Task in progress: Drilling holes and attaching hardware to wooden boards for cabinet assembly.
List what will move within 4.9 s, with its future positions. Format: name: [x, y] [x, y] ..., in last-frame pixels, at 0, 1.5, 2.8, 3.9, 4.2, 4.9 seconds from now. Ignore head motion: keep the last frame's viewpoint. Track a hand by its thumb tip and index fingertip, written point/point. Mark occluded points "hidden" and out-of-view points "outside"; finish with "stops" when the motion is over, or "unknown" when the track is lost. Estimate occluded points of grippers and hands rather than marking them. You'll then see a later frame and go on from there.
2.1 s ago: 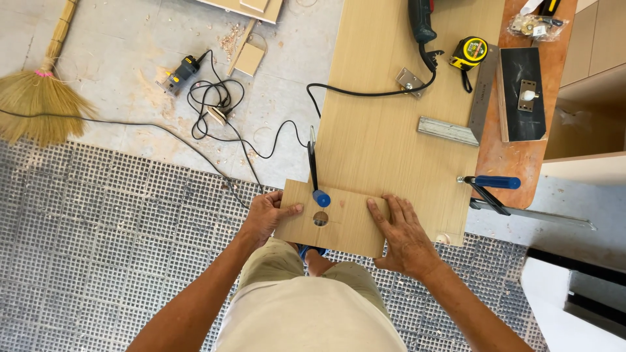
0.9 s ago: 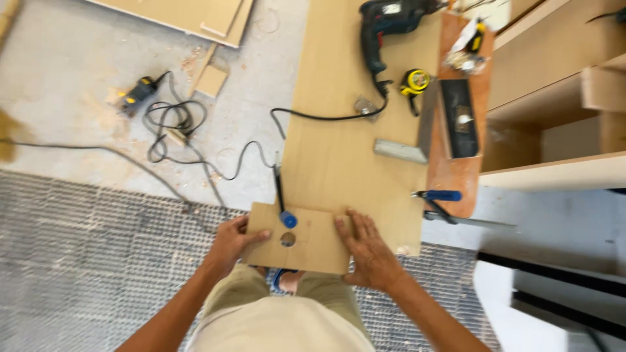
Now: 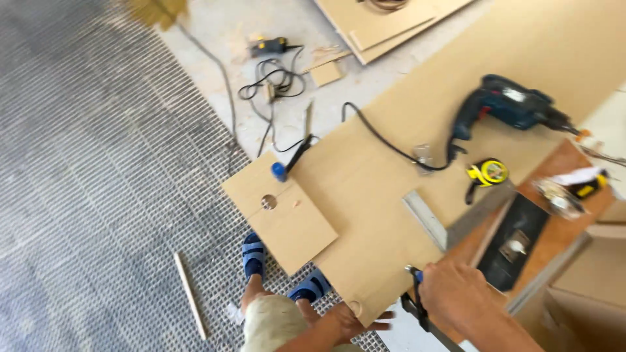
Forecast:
bar clamp with blue handle: [419, 303] [394, 305] [403, 296] [377, 347] outside [289, 258]
left hand: [370, 300]/[385, 294] [350, 257]/[386, 270] [351, 253]/[385, 261] outside [314, 326]/[319, 340] [286, 242]/[295, 239]
right hand: [426, 277]/[436, 285] [397, 278]/[415, 281] [421, 278]/[433, 281] [414, 329]/[403, 314] [362, 337]/[348, 315] [309, 233]/[302, 222]

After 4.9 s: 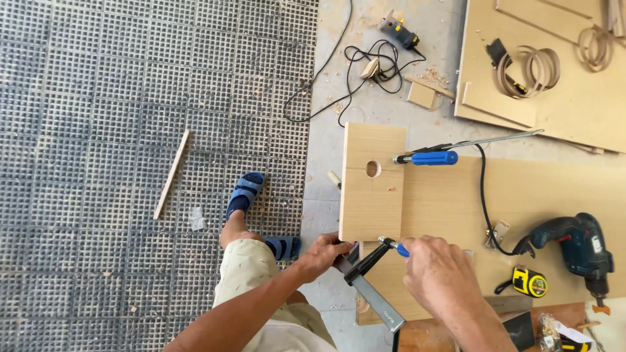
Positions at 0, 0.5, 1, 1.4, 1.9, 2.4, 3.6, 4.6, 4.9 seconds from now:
bar clamp with blue handle: [368, 264] [369, 256] [371, 251] [371, 251] [370, 258] [370, 256] [372, 255] [349, 245] [345, 259]
left hand: [352, 242]/[355, 244] [338, 256]/[348, 225] [345, 231]/[354, 241] [345, 235]/[353, 240] [344, 239]/[352, 252] [338, 235]/[349, 252] [353, 255]/[350, 249] [340, 252]/[334, 221] [333, 257]/[331, 228]
right hand: [416, 264]/[406, 248] [414, 248]/[412, 243] [405, 240]/[411, 236] [400, 240]/[401, 235] [395, 279]/[391, 258] [394, 281]/[394, 263] [391, 268]/[404, 249] [373, 227]/[395, 251] [378, 259]/[378, 233]

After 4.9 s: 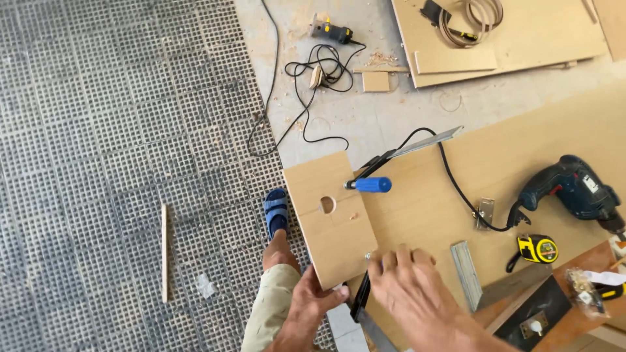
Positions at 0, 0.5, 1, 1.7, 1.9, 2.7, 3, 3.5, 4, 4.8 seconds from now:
bar clamp with blue handle: [362, 295] [409, 272] stops
small wooden template board with round hole: [332, 218] [350, 213] [352, 212] [352, 213] [353, 214] [357, 220] stops
left hand: [348, 292]/[335, 258] [329, 184]/[323, 177] [336, 180]/[328, 175] [336, 182]/[329, 177] [339, 180]/[333, 175] [342, 181]/[340, 188] [341, 179]/[340, 186] [341, 177]/[340, 185] [342, 183]/[339, 189] [368, 260]/[357, 250]
right hand: [395, 283]/[387, 254] [438, 216]/[439, 204] [384, 203]/[380, 193] [383, 204]/[379, 197] [383, 205]/[381, 200] [401, 264]/[400, 233] stops

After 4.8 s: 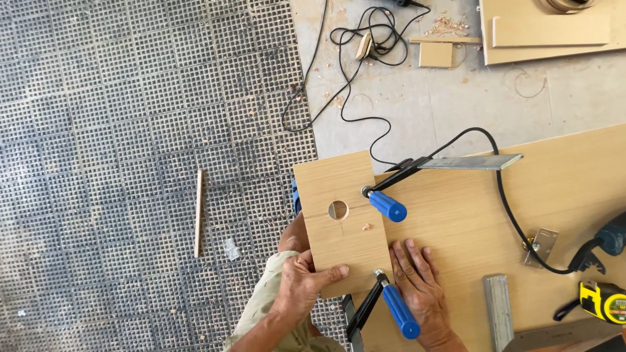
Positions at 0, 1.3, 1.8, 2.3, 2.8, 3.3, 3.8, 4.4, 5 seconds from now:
bar clamp with blue handle: [371, 301] [371, 301] [348, 251] [352, 248] [442, 277] stops
bar clamp with blue handle: [394, 179] [394, 179] [394, 179] [394, 179] [394, 179] [401, 155] [446, 178] [441, 189] [455, 179]
small wooden template board with round hole: [342, 224] [396, 212] stops
left hand: [344, 270]/[340, 257] [333, 272]/[327, 238] [343, 262]/[349, 248] [340, 257]/[344, 229] [312, 155]/[309, 147] [408, 172]/[401, 183] [437, 184]/[429, 187] [431, 195]/[426, 197] [401, 178]/[401, 178]
right hand: [389, 282]/[392, 249] [382, 297]/[408, 250] [392, 236]/[400, 223] [371, 230]/[398, 245] [348, 177]/[372, 150] [391, 197]/[404, 192] [416, 204]/[422, 223] [420, 225]/[418, 229] [495, 292]/[514, 303]

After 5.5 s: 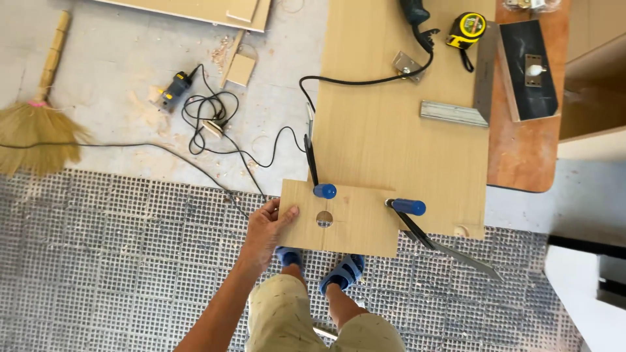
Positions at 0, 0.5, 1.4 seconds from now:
left hand: [297, 210]/[295, 203] [306, 228]/[303, 210] [294, 266]/[288, 265]

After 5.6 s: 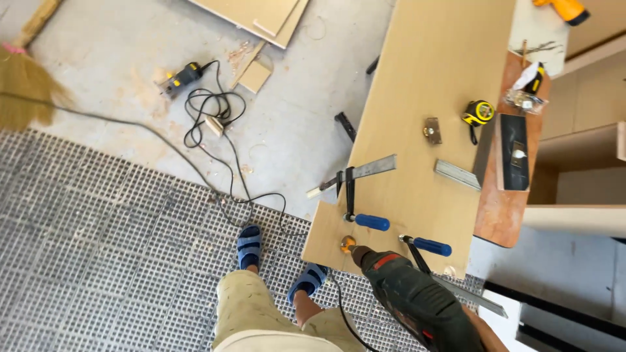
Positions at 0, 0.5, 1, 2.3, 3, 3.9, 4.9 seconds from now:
dark green corded drill: hidden hidden [409, 290] [405, 299] [425, 289] stops

